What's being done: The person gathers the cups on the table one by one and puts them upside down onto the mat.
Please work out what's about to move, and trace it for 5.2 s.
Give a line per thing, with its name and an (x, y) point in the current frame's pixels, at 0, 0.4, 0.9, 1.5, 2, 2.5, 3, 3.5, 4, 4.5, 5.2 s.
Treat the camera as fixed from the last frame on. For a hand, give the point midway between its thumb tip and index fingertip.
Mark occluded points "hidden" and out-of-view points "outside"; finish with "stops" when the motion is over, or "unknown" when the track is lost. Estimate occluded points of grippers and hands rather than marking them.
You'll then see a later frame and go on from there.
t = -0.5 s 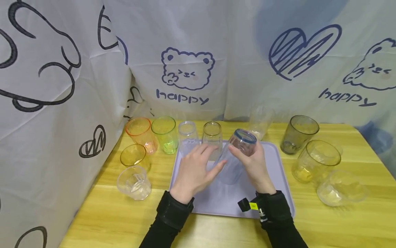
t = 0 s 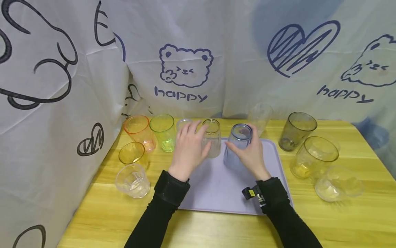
blue translucent cup: (238, 146) (237, 141) (236, 139) stops
left hand: (208, 132) (211, 128) (212, 130) (211, 131) (211, 131) (211, 129) (224, 138) (234, 144) (260, 150) (267, 153) (264, 154)
right hand: (232, 133) (231, 129) (231, 130) (233, 138) (233, 139) (237, 138) (247, 140) (258, 145) (292, 140) (316, 135) (306, 141)

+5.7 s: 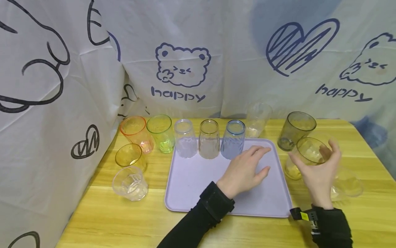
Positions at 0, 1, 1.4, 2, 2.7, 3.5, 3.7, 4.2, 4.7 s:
pale amber tall cup: (306, 158) (307, 158) (308, 152) (269, 145) (249, 150) (237, 151) (235, 151) (225, 146) (229, 145)
left hand: (264, 156) (259, 154) (250, 151) (232, 148) (241, 152) (237, 149) (236, 149) (224, 140) (224, 137)
right hand: (303, 145) (298, 148) (299, 146) (264, 138) (244, 141) (248, 139) (248, 138) (242, 142) (232, 153)

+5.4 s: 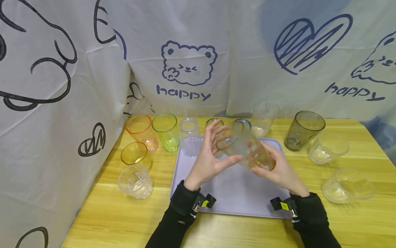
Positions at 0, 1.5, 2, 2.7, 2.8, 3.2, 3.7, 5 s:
pale amber tall cup: (246, 146) (258, 147) (262, 150) (280, 144) (280, 142) (271, 142) (267, 142) (268, 139)
left hand: (225, 136) (239, 141) (242, 144) (228, 139) (222, 136) (212, 131) stops
right hand: (246, 154) (269, 134) (271, 135) (281, 131) (280, 129) (266, 127) (262, 128) (238, 133)

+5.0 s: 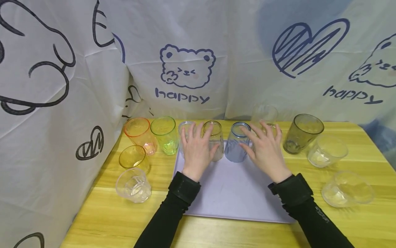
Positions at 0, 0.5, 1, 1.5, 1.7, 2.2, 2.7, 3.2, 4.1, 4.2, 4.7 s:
left hand: (214, 134) (215, 136) (215, 136) (199, 133) (190, 131) (170, 128) (163, 131) (163, 130) (164, 124) (164, 124) (164, 129)
right hand: (237, 136) (238, 136) (246, 134) (251, 136) (243, 140) (225, 147) (215, 149) (207, 152) (202, 153) stops

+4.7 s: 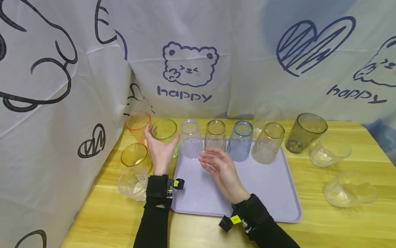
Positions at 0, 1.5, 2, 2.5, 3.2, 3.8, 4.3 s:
green translucent cup: (166, 136) (187, 142) (207, 144) (216, 145) (221, 145) (230, 147) (229, 152)
left hand: (166, 128) (185, 132) (198, 132) (204, 134) (210, 137) (210, 140) (224, 151)
right hand: (206, 153) (221, 150) (228, 143) (231, 140) (238, 136) (240, 138) (232, 142)

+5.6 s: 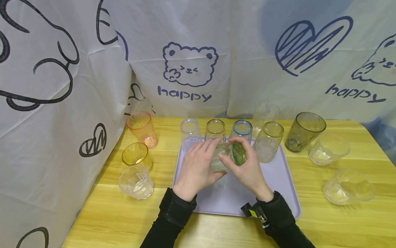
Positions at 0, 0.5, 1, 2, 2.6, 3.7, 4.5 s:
green translucent cup: (226, 156) (223, 155) (218, 153) (191, 151) (190, 157) stops
left hand: (221, 155) (219, 155) (217, 153) (195, 147) (193, 152) (189, 151) (189, 150)
right hand: (222, 148) (226, 145) (232, 139) (227, 142) (223, 143) (221, 145) (201, 159)

